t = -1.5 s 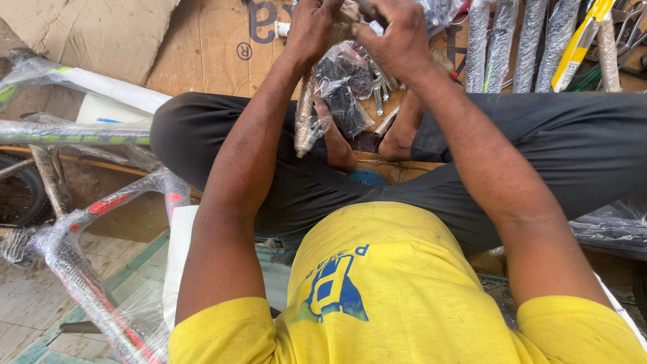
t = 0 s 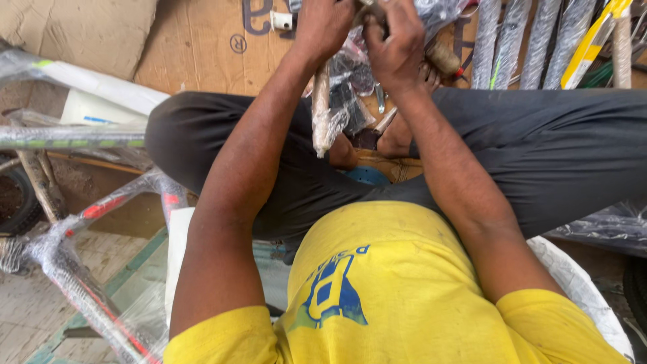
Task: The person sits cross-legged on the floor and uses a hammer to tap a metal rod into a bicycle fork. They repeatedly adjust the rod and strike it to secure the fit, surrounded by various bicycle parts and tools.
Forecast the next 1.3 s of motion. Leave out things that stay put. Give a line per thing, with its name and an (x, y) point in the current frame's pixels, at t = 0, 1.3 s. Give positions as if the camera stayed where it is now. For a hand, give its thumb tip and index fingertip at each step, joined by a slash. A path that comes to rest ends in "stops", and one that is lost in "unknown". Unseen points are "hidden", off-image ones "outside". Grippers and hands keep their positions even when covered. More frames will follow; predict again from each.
left hand: (359, 5)/(355, 2) (370, 17)/(357, 5)

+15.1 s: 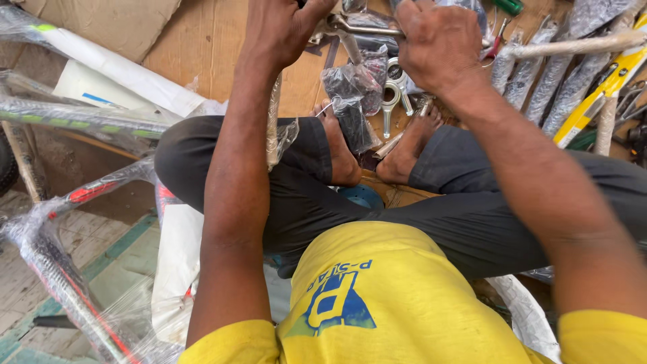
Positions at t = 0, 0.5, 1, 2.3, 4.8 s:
paper-wrapped bicycle handlebar with stem: (303, 30) (318, 34) (332, 37) (310, 51) hidden
silver hex key: (369, 30) (386, 26) (407, 20) (388, 93) (393, 56)
right hand: (411, 27)/(408, 29) (363, 80)/(359, 70) (434, 32)/(461, 23) (445, 108)/(435, 101) (418, 83)/(433, 51)

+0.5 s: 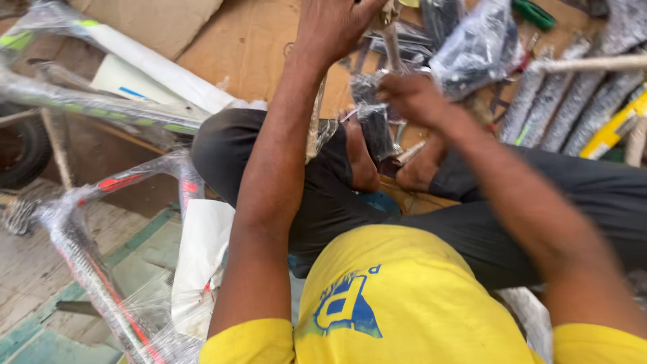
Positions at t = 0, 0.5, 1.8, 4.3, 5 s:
paper-wrapped bicycle handlebar with stem: (344, 47) (357, 51) (337, 63) hidden (394, 31)
silver hex key: (412, 42) (435, 38) (410, 107) (420, 72) hidden
right hand: (383, 92)/(379, 83) (461, 51)/(487, 43) (465, 124)/(455, 117) (443, 99)/(459, 69) (428, 88)/(439, 91)

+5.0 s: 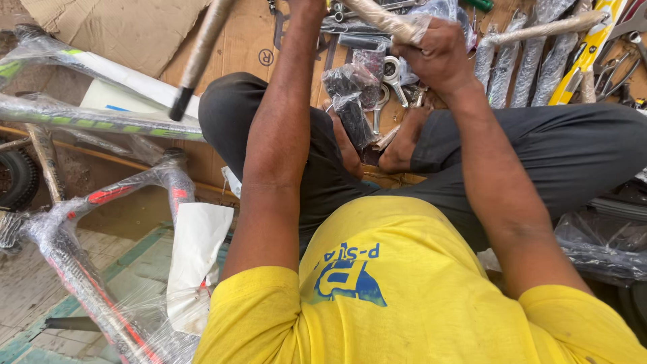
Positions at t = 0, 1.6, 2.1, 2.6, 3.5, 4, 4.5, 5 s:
paper-wrapped bicycle handlebar with stem: (354, 5) hidden hidden hidden outside outside outside outside
clear plastic wrapping: (409, 28) (404, 24) (399, 18) (373, 23) (372, 64) (371, 86) (513, 24) outside
brown paper wrapping: hidden hidden hidden hidden (480, 51) (426, 62) (380, 84) (372, 63)
right hand: (392, 53)/(402, 57) (376, 57)/(375, 61) (393, 45)/(390, 50) (395, 74)/(388, 59) (441, 33)/(449, 19) (362, 107)/(374, 82) (530, 67)/(497, 42) (518, 3)/(500, 5)

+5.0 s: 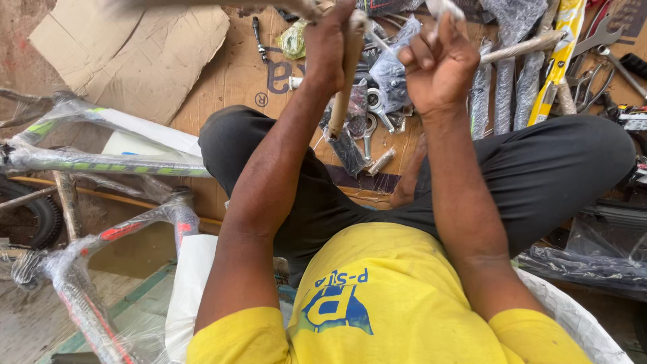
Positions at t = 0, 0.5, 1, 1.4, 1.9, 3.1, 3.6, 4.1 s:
paper-wrapped bicycle handlebar with stem: (318, 10) (340, 35) (287, 7) (307, 13) (311, 11) (340, 24) (314, 13) (345, 47)
clear plastic wrapping: (443, 10) (381, 62) (373, 115) hidden hidden hidden hidden hidden
brown paper wrapping: (346, 81) (300, 79) (332, 70) (356, 50) (387, 59) (355, 119) (381, 120) (382, 123)
left hand: (358, 5)/(363, 20) (357, 7)/(354, 19) outside outside (343, 2)/(346, 17) (363, 6)/(368, 22) outside/(318, 3) (377, 52)/(368, 52)
right hand: (459, 15)/(447, 19) (376, 67)/(380, 80) (372, 115)/(367, 108) (360, 64)/(353, 63) (398, 55)/(392, 59) (363, 52)/(358, 75) (376, 85)/(373, 96) (388, 66)/(392, 75)

